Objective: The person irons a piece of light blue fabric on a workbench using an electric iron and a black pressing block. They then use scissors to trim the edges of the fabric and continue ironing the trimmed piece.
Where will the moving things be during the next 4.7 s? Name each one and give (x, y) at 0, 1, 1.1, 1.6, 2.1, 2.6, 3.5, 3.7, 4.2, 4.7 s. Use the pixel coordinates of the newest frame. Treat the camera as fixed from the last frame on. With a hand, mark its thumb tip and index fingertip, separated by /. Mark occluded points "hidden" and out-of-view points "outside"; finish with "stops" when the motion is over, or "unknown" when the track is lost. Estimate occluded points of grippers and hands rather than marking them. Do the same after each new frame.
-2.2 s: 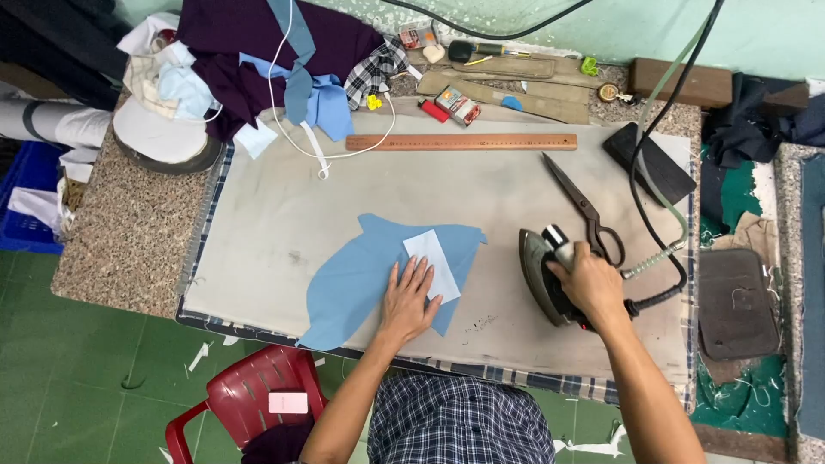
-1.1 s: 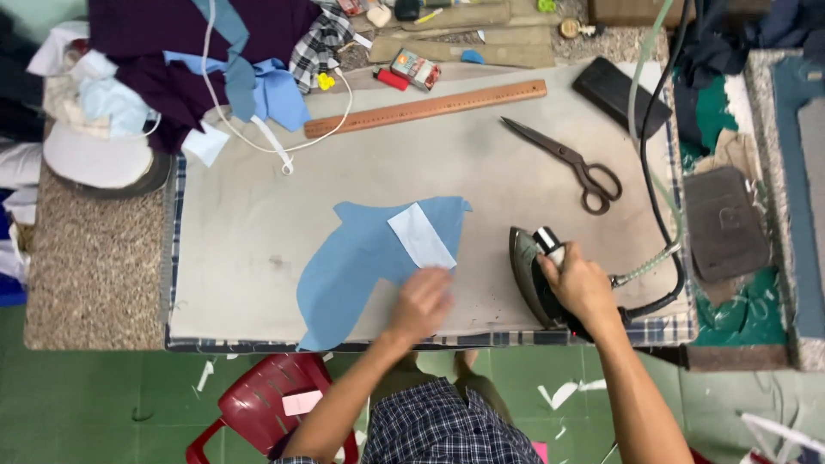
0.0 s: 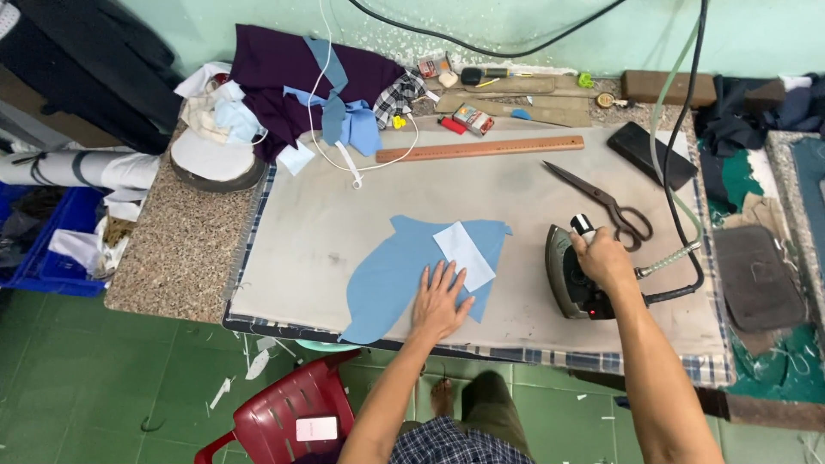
electric steam iron: (574, 272) (570, 290) (570, 289) (572, 288) (573, 284) (573, 284) (575, 281) (574, 264) (571, 245) (570, 257)
left hand: (474, 299)/(465, 271) (472, 298)/(461, 271) (472, 298)/(461, 271) (473, 299)/(462, 271) (472, 299)/(462, 271) (472, 299)/(462, 271) (475, 300)/(466, 275) (475, 300)/(466, 276) (489, 293)/(475, 273) (551, 299)/(514, 293)
right hand: (574, 236)/(596, 243) (570, 252)/(591, 263) (571, 252)/(592, 262) (571, 251)/(594, 258) (571, 246)/(596, 254) (572, 247)/(598, 251) (571, 246)/(595, 250) (568, 232)/(593, 235) (553, 226)/(568, 216) (547, 245)/(556, 227)

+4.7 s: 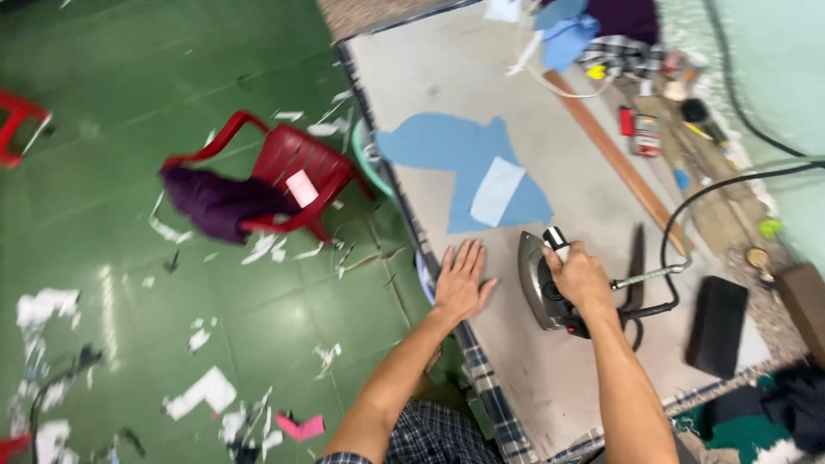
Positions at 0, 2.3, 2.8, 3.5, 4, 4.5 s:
electric steam iron: (548, 281) (548, 305) (534, 328) (607, 301) (597, 293) (549, 287)
left hand: (498, 281)/(485, 249) (496, 317)/(462, 284) (517, 267)/(518, 228) (513, 280)/(531, 255) (495, 279)/(519, 271) (466, 203)/(493, 189)
right hand: (547, 251)/(571, 257) (541, 287)/(565, 276) (533, 318)/(552, 322) (634, 286)/(644, 311) (631, 275)/(640, 303) (574, 274)/(586, 300)

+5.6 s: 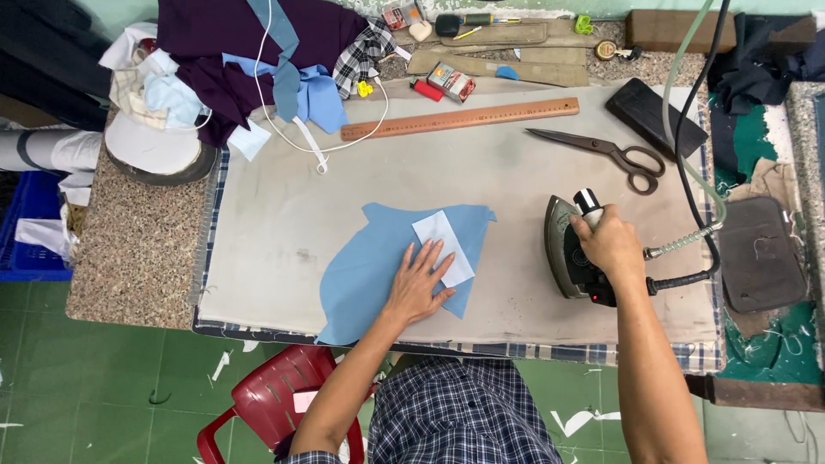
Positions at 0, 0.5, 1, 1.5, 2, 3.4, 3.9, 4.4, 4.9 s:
electric steam iron: (575, 250) (534, 265) (455, 260) (433, 231) (433, 245) (438, 270) stops
left hand: (458, 291)/(457, 255) (440, 289)/(439, 254) (437, 284)/(432, 248) (427, 272)/(412, 240) (399, 279)/(385, 250) (285, 273)/(259, 258) stops
right hand: (576, 221)/(602, 219) (536, 236)/(554, 227) (446, 242)/(468, 235) (425, 211)/(451, 212) (428, 222)/(454, 222) (428, 238)/(454, 241) stops

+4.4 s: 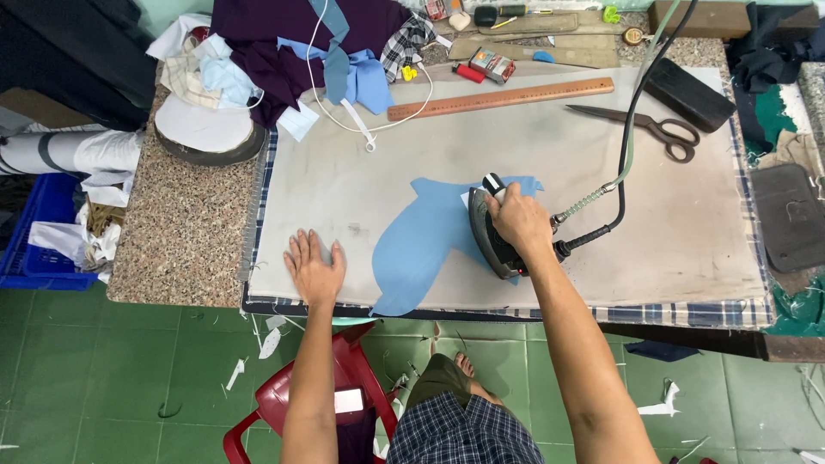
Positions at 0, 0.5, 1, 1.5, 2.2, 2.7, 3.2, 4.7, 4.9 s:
electric steam iron: (495, 231) (496, 230) (494, 226) (484, 209) (481, 197) (481, 192) (485, 196) (509, 245) (509, 244)
left hand: (336, 245)/(311, 231) (336, 245)/(312, 231) (335, 245)/(312, 231) (335, 244)/(312, 231) (335, 245)/(311, 230) (336, 245)/(313, 230) (334, 244)/(312, 231) (485, 232)/(486, 200) (485, 232)/(486, 199)
right hand: (488, 198)/(510, 203) (488, 200)/(509, 204) (483, 194)/(508, 200) (470, 179)/(499, 182) (466, 165)/(494, 168) (468, 160)/(495, 164) (472, 161)/(499, 169) (509, 214)/(529, 228) (508, 214)/(529, 228)

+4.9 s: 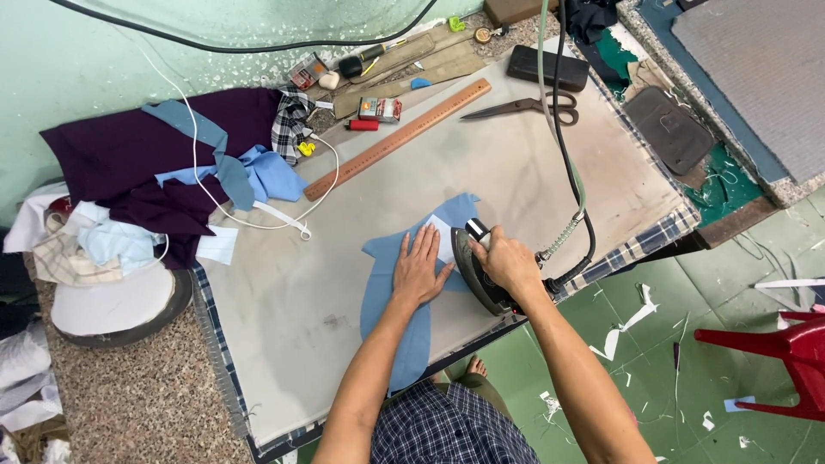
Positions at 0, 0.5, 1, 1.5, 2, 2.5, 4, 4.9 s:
electric steam iron: (483, 269) (479, 270) (455, 258) (447, 241) (466, 254) (450, 248) (414, 219) (419, 221)
left hand: (455, 264)/(439, 233) (453, 262)/(438, 232) (427, 255)/(406, 227) (426, 271)/(393, 260) (423, 271)/(391, 261) (421, 270)/(390, 261) (417, 270)/(384, 260) (413, 273)/(382, 265)
right hand: (470, 245)/(492, 245) (470, 249)/(488, 244) (447, 251)/(469, 243) (428, 226)/(447, 217) (448, 239)/(459, 223) (431, 232)/(452, 218) (391, 200)/(414, 187) (406, 199)/(421, 186)

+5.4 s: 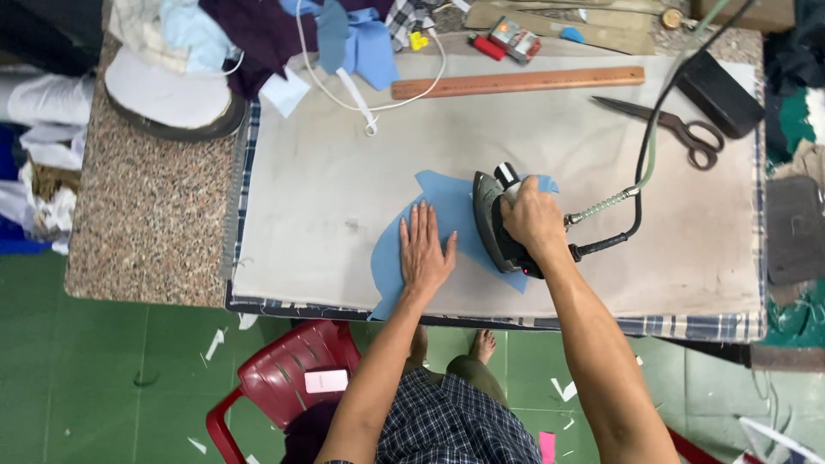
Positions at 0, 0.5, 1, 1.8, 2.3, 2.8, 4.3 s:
electric steam iron: (500, 223) (509, 250) (508, 251) (509, 253) (509, 252) (509, 253) (512, 222)
right hand: (505, 202)/(525, 197) (514, 235)/(535, 229) (514, 234)/(536, 230) (513, 233)/(535, 230) (513, 234)/(535, 229) (512, 234)/(535, 229) (517, 200)/(539, 203)

